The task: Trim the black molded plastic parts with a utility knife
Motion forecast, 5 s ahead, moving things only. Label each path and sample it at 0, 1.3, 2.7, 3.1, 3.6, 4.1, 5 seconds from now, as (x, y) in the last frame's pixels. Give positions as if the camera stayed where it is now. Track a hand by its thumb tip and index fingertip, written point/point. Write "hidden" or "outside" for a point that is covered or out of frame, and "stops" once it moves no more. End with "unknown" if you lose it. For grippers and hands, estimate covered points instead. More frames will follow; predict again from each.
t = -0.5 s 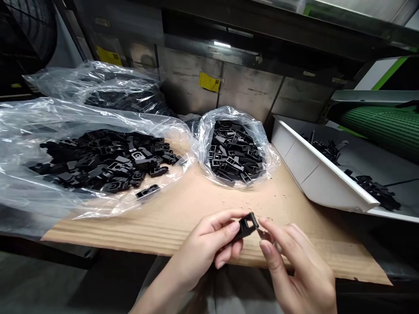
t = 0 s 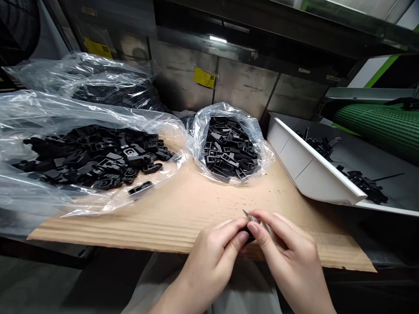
black molded plastic clip: (247, 233) (244, 228) (246, 230) (247, 234) (247, 234) (239, 233) (241, 235)
utility knife: (261, 226) (258, 236) (259, 237) (277, 229) (278, 231) (287, 258) (315, 253)
left hand: (247, 232)/(260, 231) (237, 234)/(249, 221) (241, 235)/(249, 226) (242, 237)/(251, 229) (247, 236)/(257, 232) (233, 222)/(232, 236) (237, 224)/(238, 240)
right hand: (255, 228)/(249, 220) (261, 243)/(253, 243) (264, 242)/(256, 246) (277, 230)/(270, 234) (264, 226)/(258, 227) (271, 261)/(260, 242) (280, 249)/(271, 257)

